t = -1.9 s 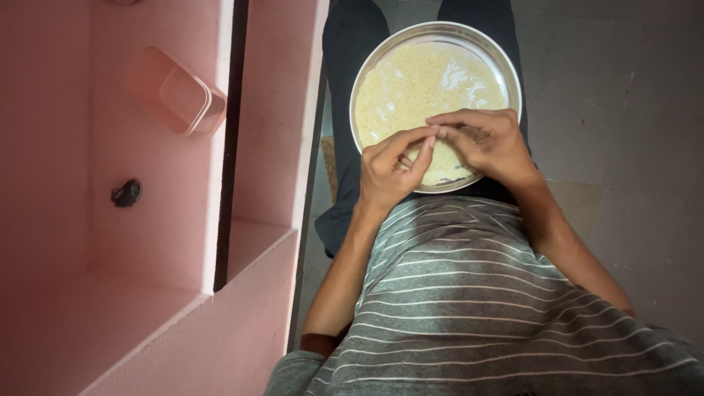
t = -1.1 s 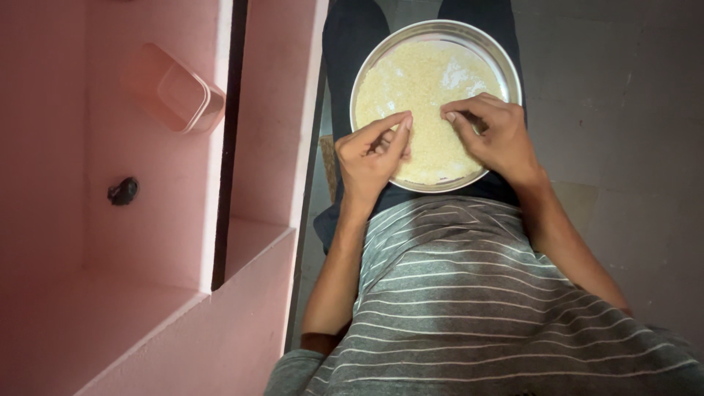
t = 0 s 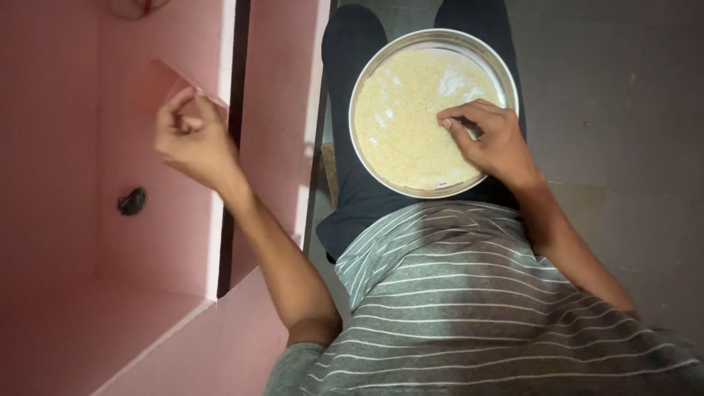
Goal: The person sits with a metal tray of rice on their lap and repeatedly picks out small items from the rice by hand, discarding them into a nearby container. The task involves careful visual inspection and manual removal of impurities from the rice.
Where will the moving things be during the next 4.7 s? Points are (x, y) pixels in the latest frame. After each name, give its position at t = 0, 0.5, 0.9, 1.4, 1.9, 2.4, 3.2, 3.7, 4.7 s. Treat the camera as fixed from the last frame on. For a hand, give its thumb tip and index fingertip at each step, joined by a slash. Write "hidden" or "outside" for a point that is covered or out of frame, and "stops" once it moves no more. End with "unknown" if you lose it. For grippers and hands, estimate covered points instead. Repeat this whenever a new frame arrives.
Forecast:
tiny rice impurity: (198, 90) (170, 104) hidden hidden hidden hidden hidden hidden hidden
left hand: (201, 100)/(193, 93) (170, 109)/(168, 106) (231, 98)/(228, 93) (424, 157)/(396, 108) (424, 188)/(413, 113) (426, 175)/(414, 114) (419, 186)/(416, 114) (415, 156)/(415, 126) (399, 127)/(399, 103)
right hand: (446, 123)/(441, 115) (448, 124)/(443, 116) (454, 116)/(455, 99) (452, 114)/(452, 101) (438, 154)/(442, 104) (435, 133)/(437, 110) (435, 122)/(436, 109) (434, 121)/(436, 109) (446, 113)/(442, 98)

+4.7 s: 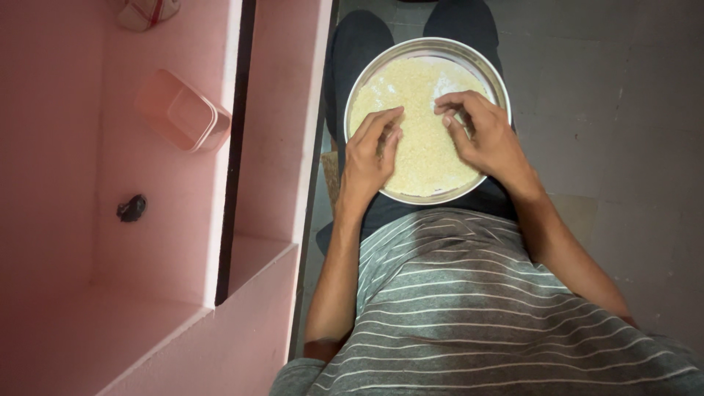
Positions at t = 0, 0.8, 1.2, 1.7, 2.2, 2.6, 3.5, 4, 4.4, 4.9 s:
tiny rice impurity: hidden hidden hidden hidden (434, 135) (432, 136) (432, 138) (422, 132) stops
left hand: (400, 132)/(400, 108) (399, 132)/(399, 106) (399, 132)/(399, 107) (410, 138)/(407, 114) (445, 157)/(423, 135) (423, 140)/(414, 125) (431, 146)/(429, 137) (420, 137)/(417, 130) (416, 135)/(412, 127) (415, 134)/(414, 126)
right hand: (446, 118)/(441, 103) (446, 139)/(438, 132) (446, 137)/(440, 128) (449, 132)/(446, 123) (437, 139)/(439, 129) (436, 141)/(435, 131) (437, 144)/(433, 137) (440, 141)/(448, 130) (447, 134)/(452, 123) (459, 132)/(457, 129)

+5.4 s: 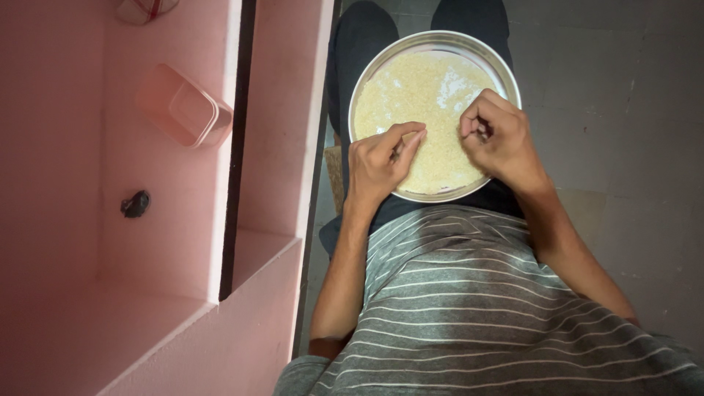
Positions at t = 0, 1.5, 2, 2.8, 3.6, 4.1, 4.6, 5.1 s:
tiny rice impurity: (425, 130) (423, 131) (351, 110) hidden hidden hidden hidden hidden
left hand: (421, 133)/(419, 125) (420, 137)/(418, 125) (335, 104)/(337, 97) (167, 113)/(149, 108) (266, 96)/(261, 85) (407, 144)/(399, 110) (425, 138)/(419, 116) (423, 138)/(417, 117)
right hand: (470, 127)/(467, 130) (451, 123)/(453, 105) (452, 120)/(450, 109) (458, 118)/(456, 107) (438, 164)/(440, 115) (450, 164)/(449, 109) (457, 127)/(450, 120) (453, 133)/(448, 124)

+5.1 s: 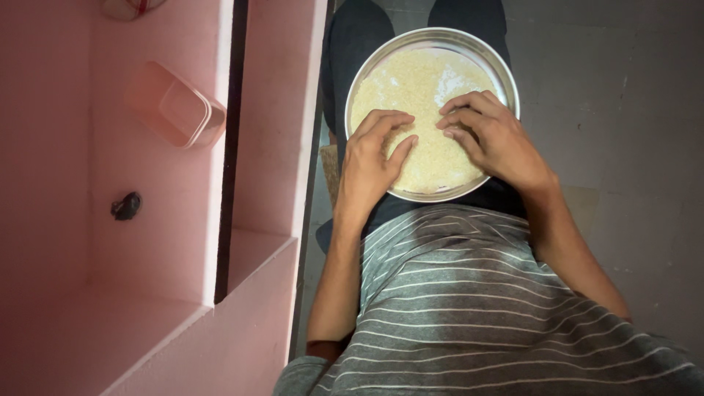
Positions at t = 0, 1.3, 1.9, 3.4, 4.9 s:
tiny rice impurity: hidden (438, 138) (437, 140) (439, 144) (147, 122)
left hand: (415, 139)/(409, 118) (424, 143)/(426, 128) (431, 146)/(431, 131) (434, 150)/(435, 143) (150, 125)/(146, 124)
right hand: (446, 133)/(441, 124) (445, 143)/(443, 137) (442, 149)/(442, 141) (439, 152)/(439, 138) (442, 141)/(439, 133)

